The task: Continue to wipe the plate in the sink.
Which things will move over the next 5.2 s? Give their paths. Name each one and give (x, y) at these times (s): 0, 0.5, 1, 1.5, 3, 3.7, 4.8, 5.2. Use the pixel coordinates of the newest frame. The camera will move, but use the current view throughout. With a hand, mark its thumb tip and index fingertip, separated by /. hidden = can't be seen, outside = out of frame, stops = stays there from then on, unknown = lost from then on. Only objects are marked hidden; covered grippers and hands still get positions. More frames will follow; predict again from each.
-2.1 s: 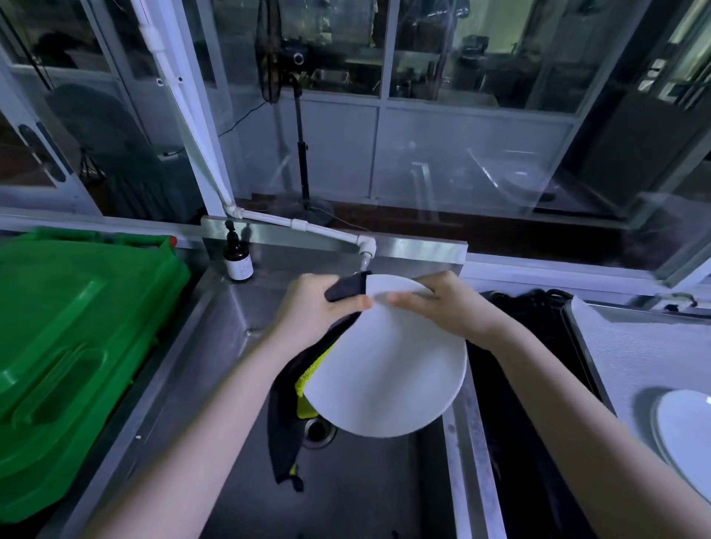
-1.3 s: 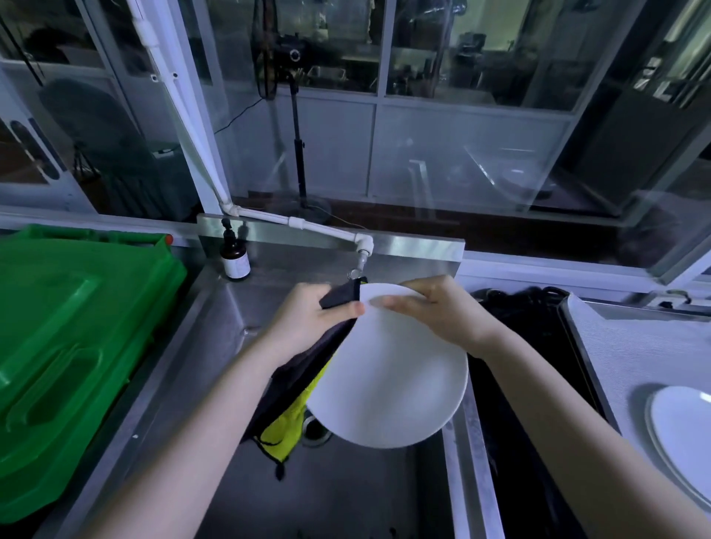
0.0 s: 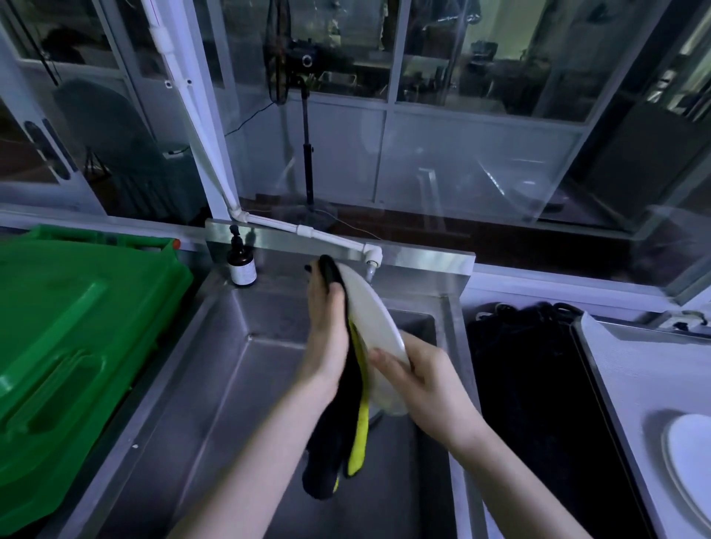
white round plate: (377, 333) (388, 340) (391, 331) (397, 271) (422, 297) (426, 335) (477, 362) (449, 338)
black and yellow cloth: (342, 400) (337, 376) (321, 384) (338, 323) (351, 312) (362, 396) (393, 405) (355, 367)
left hand: (336, 271)/(328, 270) (364, 288)/(370, 243) (344, 284)/(353, 246) (414, 348)/(430, 299) (415, 333)/(428, 280) (389, 315)/(390, 271) (410, 303)/(415, 285) (375, 314)/(382, 278)
right hand: (372, 351)/(368, 358) (398, 327)/(389, 322) (426, 316)/(405, 312) (439, 286)/(414, 278) (450, 302)/(425, 290) (476, 316)/(448, 307) (545, 356)/(515, 345) (477, 340)/(464, 344)

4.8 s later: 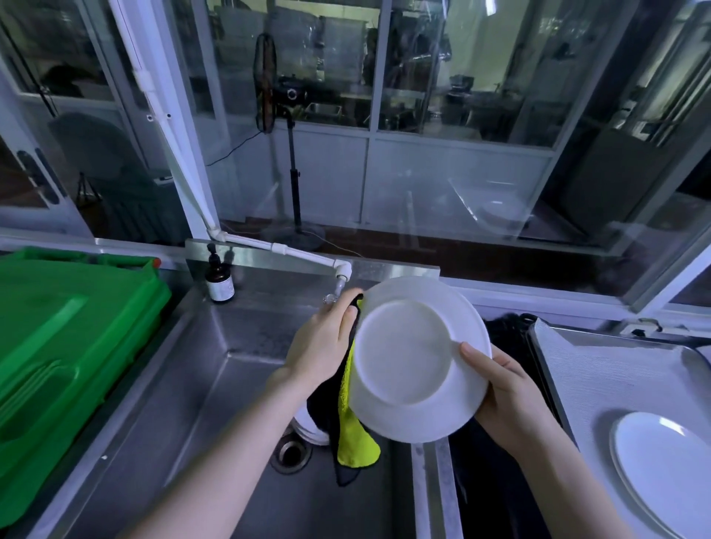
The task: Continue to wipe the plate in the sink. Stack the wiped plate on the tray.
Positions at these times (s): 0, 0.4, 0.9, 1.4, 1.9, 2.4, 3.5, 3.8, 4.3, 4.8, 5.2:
white round plate: (418, 359) (394, 338) (379, 335) (437, 361) (606, 437) (673, 474) (659, 471) stops
black and yellow cloth: (340, 400) (308, 367) (297, 408) (358, 417) (526, 486) (598, 499) (583, 489) (500, 425) (351, 399) (299, 390) (304, 397)
left hand: (355, 306)/(363, 291) (327, 318)/(334, 285) (322, 320)/(313, 305) (381, 344)/(380, 318) (570, 406)/(567, 380) (628, 458)/(653, 430) (599, 421)/(599, 398) (503, 354)/(500, 333) (358, 415)/(344, 349) (300, 364)/(298, 368) (306, 379)/(303, 386)
right hand: (463, 347)/(441, 340) (403, 334)/(397, 340) (377, 378)/(345, 345) (484, 385)/(503, 350) (708, 488)/outside outside (640, 475)/(632, 453) (497, 466)/(499, 459) (354, 372)/(353, 376) (341, 364)/(341, 358) (352, 388)/(357, 384)

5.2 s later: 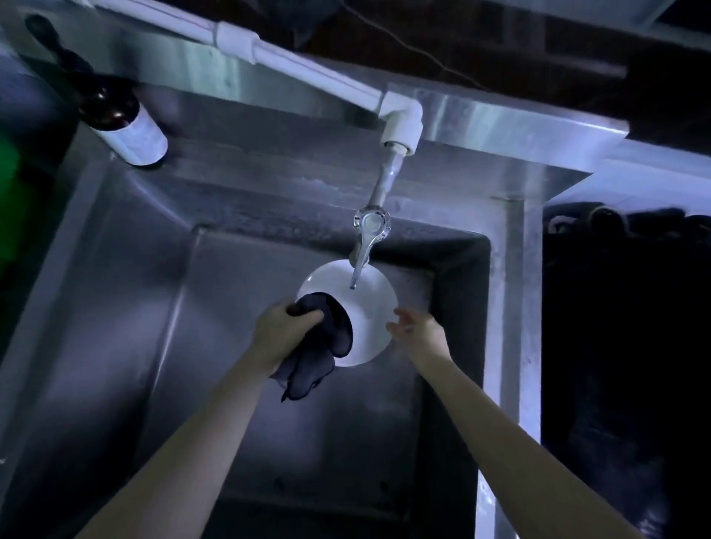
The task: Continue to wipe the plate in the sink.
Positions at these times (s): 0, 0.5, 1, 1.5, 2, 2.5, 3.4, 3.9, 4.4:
black and yellow cloth: (314, 342) (316, 343) (302, 358) (289, 420) outside (400, 522) (294, 519) outside outside
white round plate: (349, 312) (348, 312) (346, 325) (379, 366) (404, 479) (429, 514) outside outside outside
left hand: (318, 316)/(313, 318) (319, 314)/(302, 311) (297, 335)/(300, 323) (277, 432)/(297, 374) (378, 529)/(420, 462) outside/(471, 506) (399, 532)/(414, 443) outside/(439, 504) outside
right hand: (390, 324)/(395, 311) (380, 319)/(391, 311) (382, 326)/(384, 313) (424, 380)/(415, 350) (468, 524)/(459, 486) outside/(517, 538) outside outside outside

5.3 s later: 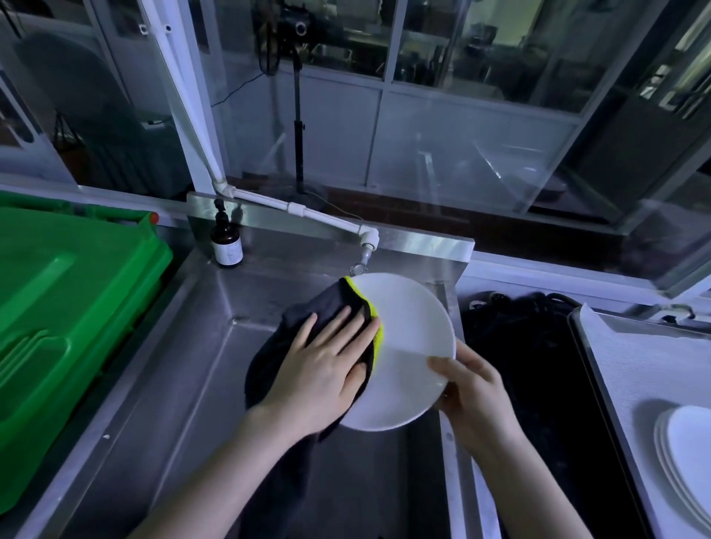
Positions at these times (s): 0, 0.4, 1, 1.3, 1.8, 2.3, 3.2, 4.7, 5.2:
black and yellow cloth: (302, 367) (321, 363) (312, 399) (329, 384) (332, 390) (310, 373) (339, 390) (313, 382) (330, 399)
white round plate: (383, 351) (366, 404) (378, 413) (384, 358) (378, 341) (376, 384) (379, 343) (376, 367) (372, 347)
left hand: (358, 365)/(373, 323) (381, 349)/(399, 303) (377, 342)/(373, 321) (327, 320)/(324, 319) (319, 315)/(318, 319) (356, 320)/(337, 315) (320, 315)/(320, 326) (338, 313)/(315, 328) (309, 323)/(312, 337)
right hand: (423, 364)/(415, 341) (398, 382)/(385, 359) (382, 343)/(392, 359) (432, 310)/(427, 327) (433, 300)/(437, 328) (379, 311)/(398, 325) (436, 314)/(431, 345) (403, 309)/(404, 307) (430, 317)/(422, 350)

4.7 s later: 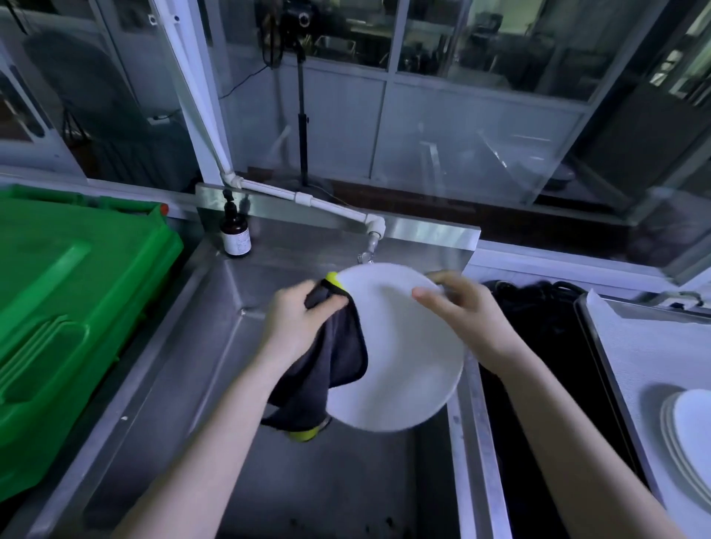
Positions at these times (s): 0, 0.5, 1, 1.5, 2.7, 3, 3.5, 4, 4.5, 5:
black and yellow cloth: (324, 361) (340, 379) (331, 356) (323, 354) (325, 375) (353, 385) (328, 362) (321, 295) (319, 287) (325, 293)
white round plate: (386, 347) (380, 329) (390, 370) (383, 337) (380, 357) (370, 329) (373, 307) (367, 337) (370, 328) (379, 325)
left hand: (347, 295)/(326, 310) (319, 306)/(322, 320) (363, 308)/(347, 315) (340, 282)/(320, 301) (330, 314)/(328, 321) (318, 320)/(319, 333) (312, 291)/(312, 298) (335, 283)/(338, 279) (366, 294)/(372, 255) (338, 292)/(340, 261)
right hand: (411, 290)/(412, 289) (438, 299)/(430, 331) (382, 300)/(412, 317) (412, 288)/(426, 308) (414, 293)/(427, 319) (435, 318)/(424, 340) (397, 357)/(369, 343) (385, 334)/(376, 333) (395, 319)/(381, 310) (426, 320)/(404, 309)

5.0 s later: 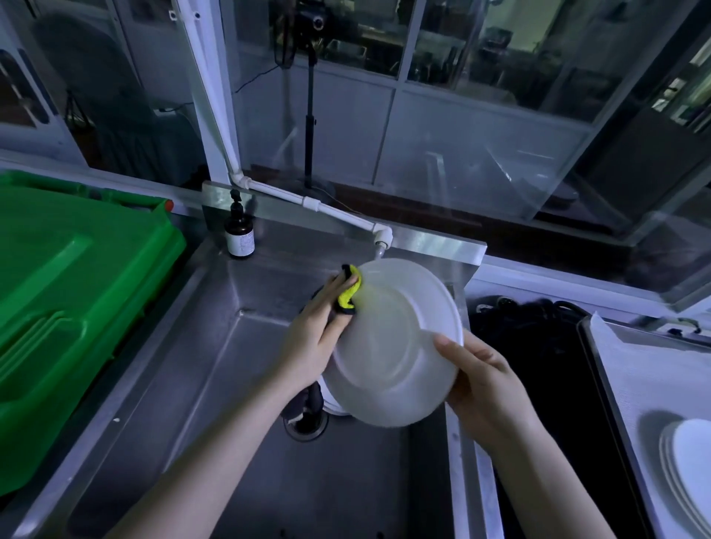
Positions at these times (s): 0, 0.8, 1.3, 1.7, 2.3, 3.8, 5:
black and yellow cloth: (336, 306) (356, 315) (350, 340) (332, 335) (329, 350) (344, 331) (352, 332)
white round plate: (391, 342) (416, 309) (408, 320) (395, 337) (387, 349) (408, 323) (415, 308)
left hand: (348, 305)/(352, 273) (386, 360)/(391, 316) (384, 348)/(386, 311) (395, 321)/(401, 276) (390, 306)/(396, 267) (368, 337)/(375, 297) (401, 332)/(404, 295)
right hand: (440, 341)/(417, 327) (459, 310)/(442, 301) (447, 319)/(432, 308) (428, 329)/(409, 321) (419, 342)/(403, 337) (459, 324)/(438, 312) (458, 312)/(433, 308)

